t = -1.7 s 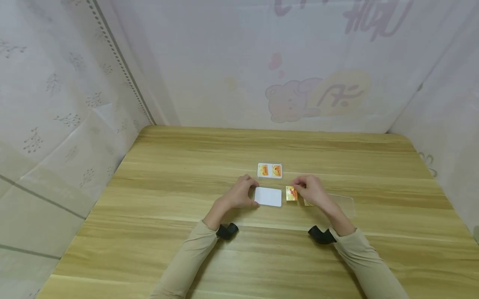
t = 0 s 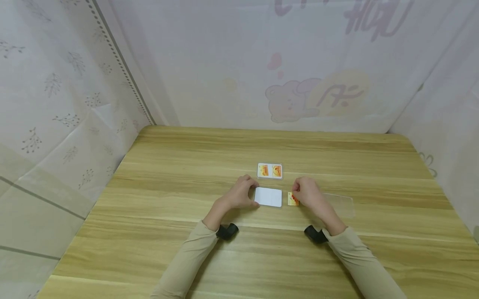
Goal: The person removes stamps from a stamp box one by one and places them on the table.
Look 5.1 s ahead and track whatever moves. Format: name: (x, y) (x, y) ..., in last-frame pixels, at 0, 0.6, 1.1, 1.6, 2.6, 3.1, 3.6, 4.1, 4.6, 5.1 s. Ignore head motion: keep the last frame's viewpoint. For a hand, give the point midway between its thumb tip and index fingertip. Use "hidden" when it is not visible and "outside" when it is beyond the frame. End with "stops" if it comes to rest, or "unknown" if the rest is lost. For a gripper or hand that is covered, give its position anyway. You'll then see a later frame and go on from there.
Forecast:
left hand: (253, 198) (253, 198) (262, 190) (275, 189) (312, 195) (326, 201) (328, 203) (326, 204) (324, 204) (326, 198)
right hand: (291, 194) (291, 191) (296, 188) (306, 189) (329, 194) (335, 200) (339, 203) (342, 206) stops

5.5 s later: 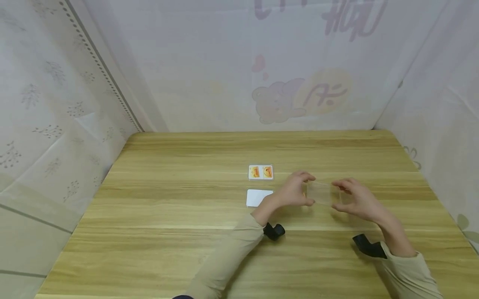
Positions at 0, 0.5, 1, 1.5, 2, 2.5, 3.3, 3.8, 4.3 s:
clear plastic box lid: (323, 194) (312, 192) (302, 192) (293, 191) (284, 191) (274, 191) (265, 190) (260, 191) (259, 195)
left hand: (310, 191) (299, 191) (289, 191) (279, 191) (271, 192) (264, 192) (253, 191) (247, 193) (245, 197)
right hand: (328, 196) (317, 195) (307, 195) (297, 194) (289, 194) (281, 194) (271, 193) (264, 194) (261, 198)

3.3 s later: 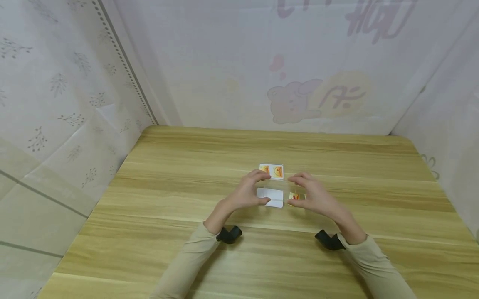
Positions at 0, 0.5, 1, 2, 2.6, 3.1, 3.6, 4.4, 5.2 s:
clear plastic box lid: (277, 189) (272, 190) (270, 194) stops
left hand: (265, 190) (258, 191) (256, 195) (255, 197) (255, 198) (256, 193) (252, 177) (256, 169) (257, 169)
right hand: (282, 192) (276, 193) (272, 197) (271, 201) (271, 201) (269, 198) (272, 184) (274, 173) (271, 170)

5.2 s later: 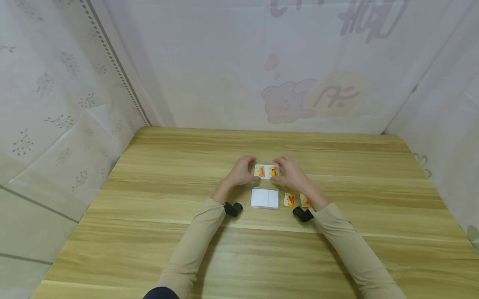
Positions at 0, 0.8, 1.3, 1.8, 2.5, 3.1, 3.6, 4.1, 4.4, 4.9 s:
clear plastic box lid: (266, 171) (267, 171) (266, 171) (266, 171) (266, 171) (268, 169) (272, 168) (278, 168) (283, 168) (290, 167)
right hand: (266, 171) (266, 172) (264, 173) (265, 173) (266, 172) (270, 171) (275, 169) (281, 169) (285, 170) (292, 168)

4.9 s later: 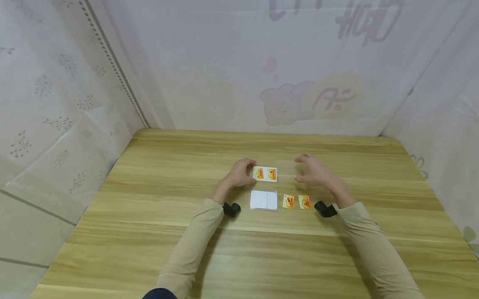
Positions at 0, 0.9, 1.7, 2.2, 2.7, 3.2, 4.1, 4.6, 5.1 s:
clear plastic box lid: (289, 169) (300, 169) (307, 171) (312, 171) (318, 172) (323, 174) stops
right hand: (291, 170) (301, 171) (309, 172) (314, 173) (318, 174) (326, 175) (326, 178) (326, 179) (319, 174)

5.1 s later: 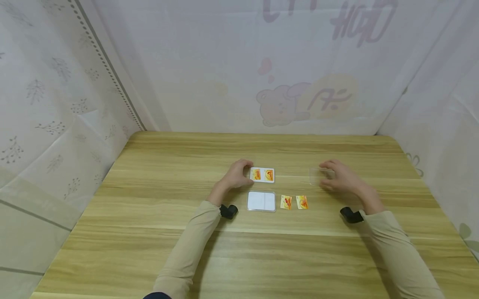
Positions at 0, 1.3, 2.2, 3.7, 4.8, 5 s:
right hand: (316, 174) (293, 170) (276, 168) (261, 172) stops

